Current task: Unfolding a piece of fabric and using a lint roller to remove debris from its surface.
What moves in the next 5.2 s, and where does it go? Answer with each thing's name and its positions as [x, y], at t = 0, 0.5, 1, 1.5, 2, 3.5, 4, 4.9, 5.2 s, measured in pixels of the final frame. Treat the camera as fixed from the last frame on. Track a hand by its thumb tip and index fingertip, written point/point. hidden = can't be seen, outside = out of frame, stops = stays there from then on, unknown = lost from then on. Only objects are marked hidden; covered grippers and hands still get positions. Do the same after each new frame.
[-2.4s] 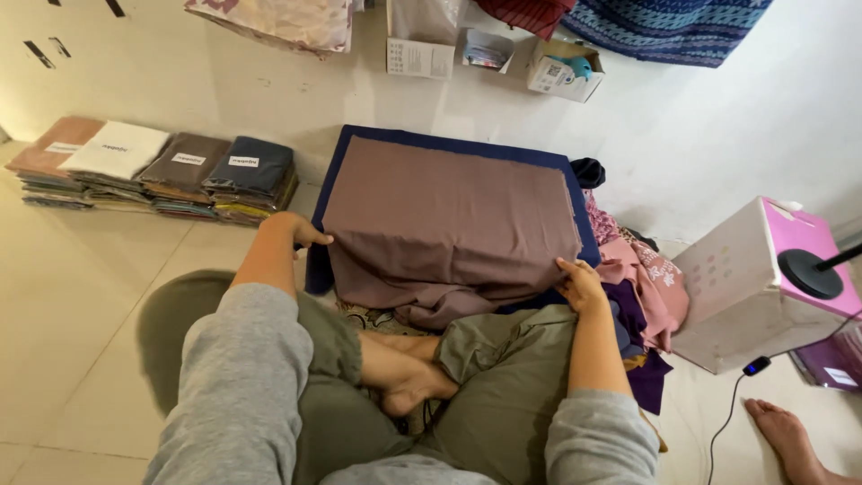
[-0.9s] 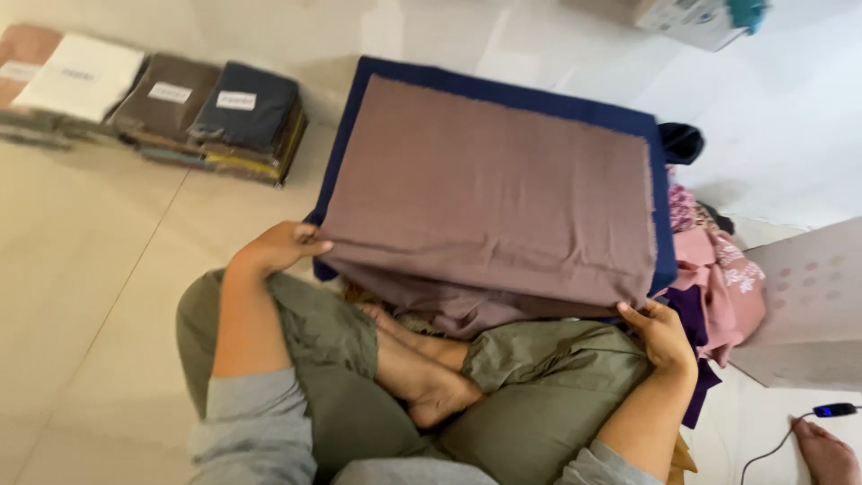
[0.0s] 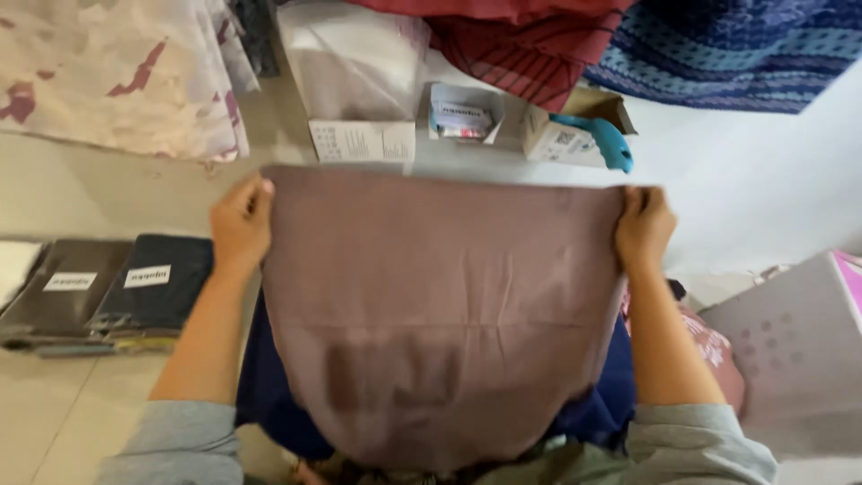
mauve-brown fabric: [442, 307] [428, 317] [420, 320] [426, 321] [428, 332] [441, 348] [434, 317] [445, 389] [444, 400]
left hand: [267, 186]/[268, 189] [300, 230]/[291, 208] [258, 310]/[249, 321] [357, 426]/[344, 418] [318, 423]/[310, 429] [291, 269]/[288, 239] [315, 295]/[295, 282] outside/[239, 459] [241, 473]/[231, 462]
right hand: [634, 186]/[639, 195] [565, 228]/[578, 234] [621, 316]/[620, 342] [565, 384]/[577, 395] [575, 401]/[581, 393] [670, 280]/[668, 250] [580, 315]/[602, 279] [668, 447]/[657, 429] [640, 437]/[633, 425]

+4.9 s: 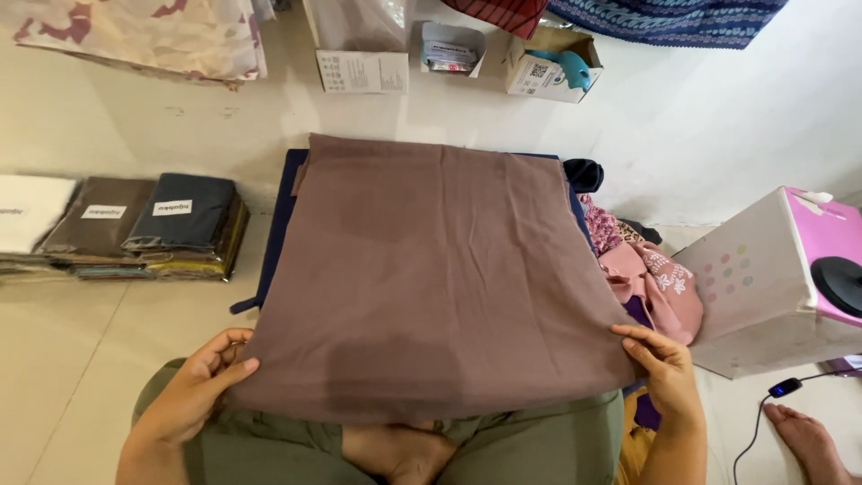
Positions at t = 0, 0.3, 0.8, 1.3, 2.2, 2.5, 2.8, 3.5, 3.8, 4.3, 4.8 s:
mauve-brown fabric: [434, 286] [434, 301] [438, 262] stops
teal lint roller: [568, 66] [568, 66] [568, 66] [568, 66] [568, 57] [601, 56] [424, 254] [354, 205] [426, 303] [369, 159] [459, 294]
left hand: [256, 357]/[263, 339] [263, 358]/[254, 353] [350, 260]/[340, 235] [370, 211]/[360, 187] [322, 261]/[317, 241] [318, 262]/[313, 240] [319, 258]/[313, 235] [314, 257]/[304, 232] [325, 257]/[320, 224] [347, 247]/[339, 224] [351, 249]/[343, 225]
right hand: [623, 341]/[615, 328] [603, 340]/[598, 332] [485, 270]/[482, 252] [462, 234]/[458, 210] [586, 75]/[586, 66] [600, 95]/[617, 74] [455, 280]/[456, 248] [363, 237]/[369, 213] [431, 329]/[447, 292] [376, 185]/[379, 166] [462, 305]/[465, 271]

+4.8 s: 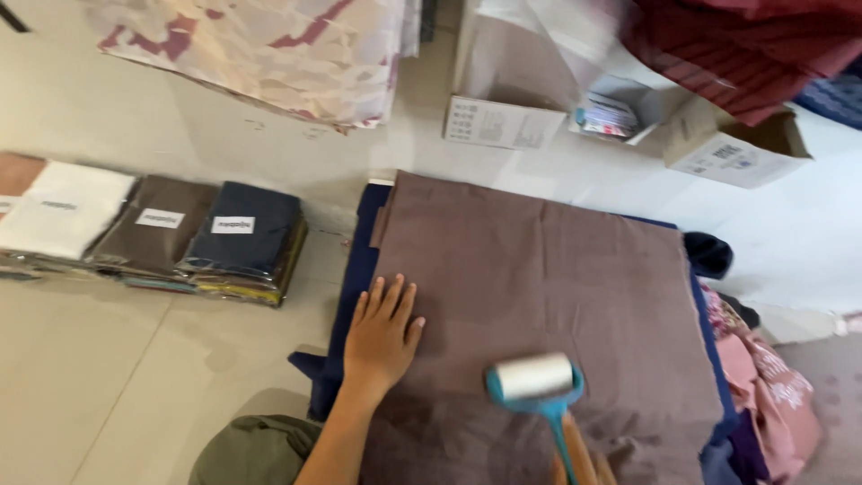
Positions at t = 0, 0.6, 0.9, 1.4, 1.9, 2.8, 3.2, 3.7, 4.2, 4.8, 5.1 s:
teal lint roller: [547, 401] [516, 267] [576, 422] [557, 218] [622, 422] [662, 430] [657, 266] [685, 358] [553, 352] [616, 351] [737, 390]
left hand: [421, 318]/[412, 284] [414, 321]/[406, 287] [416, 322]/[407, 286] [413, 324]/[404, 289] [414, 323]/[404, 286] [409, 324]/[402, 286] [410, 323]/[402, 287] [410, 321]/[402, 284] [399, 310]/[401, 284] [392, 317]/[389, 283] [398, 316]/[394, 280]
right hand: [547, 413]/[557, 374] [520, 310]/[530, 276] [590, 474]/[600, 437] [557, 252]/[569, 226] [623, 475]/[645, 436] [666, 482]/[689, 445] [662, 300]/[675, 272] [691, 408]/[708, 375] [592, 389]/[584, 361] [662, 376]/[641, 346] [790, 409]/[758, 381]

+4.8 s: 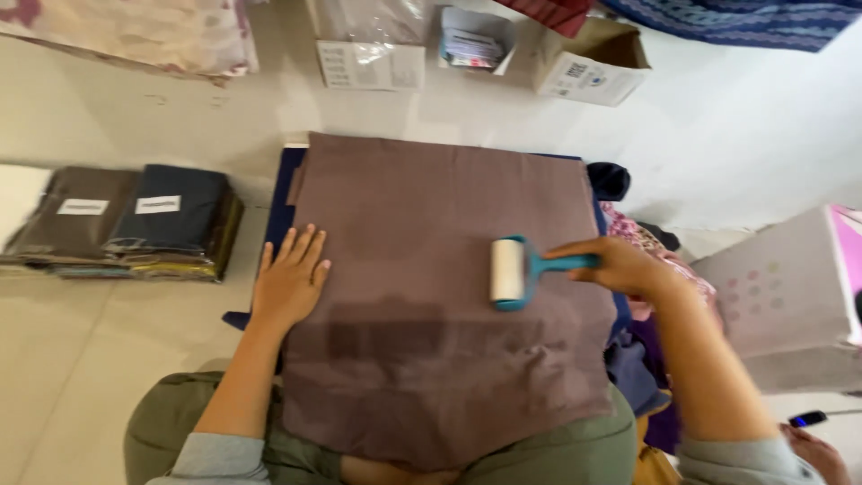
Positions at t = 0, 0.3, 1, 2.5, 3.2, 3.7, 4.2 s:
mauve-brown fabric: [444, 299] [444, 299] [444, 299] [456, 316] [446, 234] [443, 237] [446, 245]
teal lint roller: [529, 268] [636, 288] [629, 67] stops
left hand: [325, 264]/[322, 235] [328, 260]/[324, 230] [329, 260]/[320, 228] [277, 323]/[272, 334] [281, 115]/[284, 121] [305, 155]/[297, 156] [400, 177]/[396, 155]
right hand: [565, 281]/[546, 258] [672, 293]/[649, 276] [671, 92]/[681, 68] [625, 330]/[625, 322] [619, 140]/[619, 147] [578, 176]/[586, 177] [460, 184]/[461, 163]

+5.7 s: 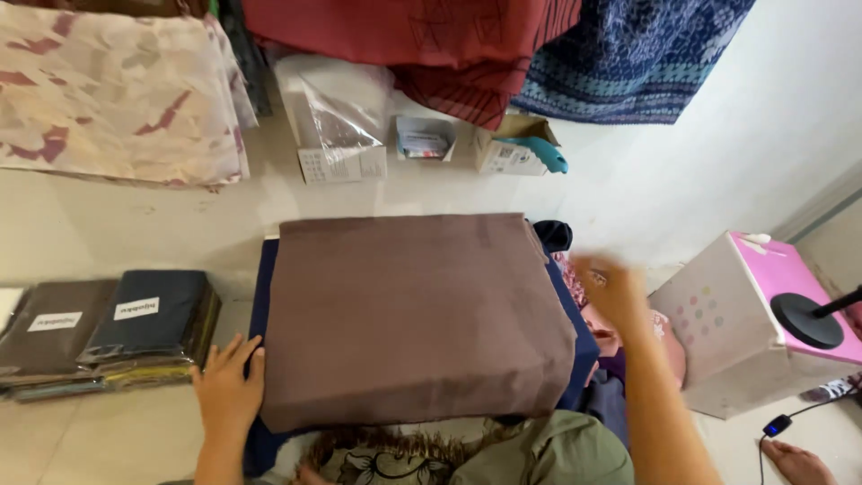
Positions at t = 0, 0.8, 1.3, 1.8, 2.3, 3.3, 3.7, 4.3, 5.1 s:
teal lint roller: [541, 150] [439, 320] [284, 266] [413, 380] [353, 237] [410, 245] [429, 246] [457, 249] [490, 233]
left hand: [262, 353]/[260, 338] [270, 343]/[272, 328] [279, 348]/[275, 329] [294, 337]/[285, 315] [327, 332]/[312, 305] stops
right hand: [579, 260]/[578, 262] [463, 356]/[467, 310] [299, 289]/[299, 264] [425, 411]/[423, 375] [354, 261]/[358, 240] [412, 270]/[415, 250] unknown

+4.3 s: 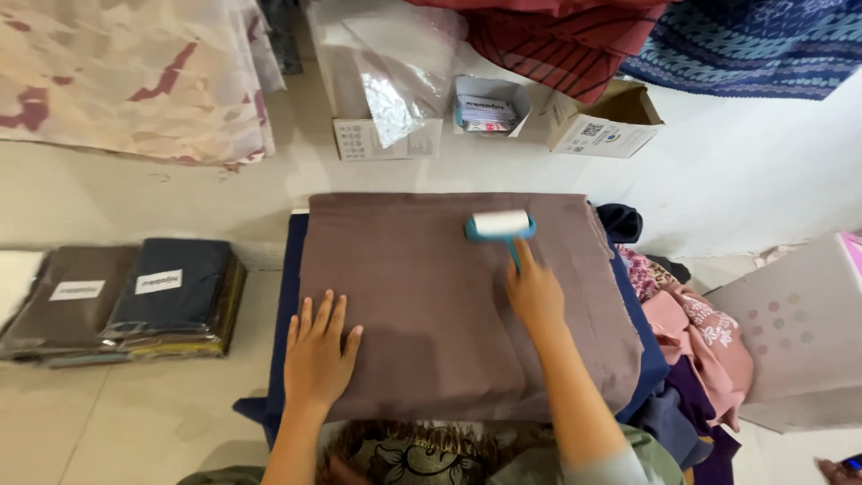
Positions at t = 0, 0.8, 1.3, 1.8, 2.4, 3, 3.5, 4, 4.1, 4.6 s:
teal lint roller: [506, 236] [543, 217] [602, 361] [583, 235] [641, 378] [384, 355] [642, 363] [674, 153] [648, 123] [639, 124]
left hand: [360, 330]/[342, 297] [359, 331]/[344, 299] [364, 321]/[347, 292] [361, 328]/[344, 296] [363, 328]/[346, 296] [338, 324]/[346, 306] [350, 333]/[346, 311] [350, 334]/[346, 311] [350, 334]/[347, 311] [333, 332]/[337, 312]
right hand: [513, 269]/[516, 243] [548, 249]/[556, 225] [596, 328]/[608, 298] [589, 268]/[596, 244] [661, 420]/[644, 400] [425, 374]/[404, 355] [688, 391]/[655, 356] [703, 215]/[710, 169] [672, 171]/[682, 131] [657, 307]/[656, 298]

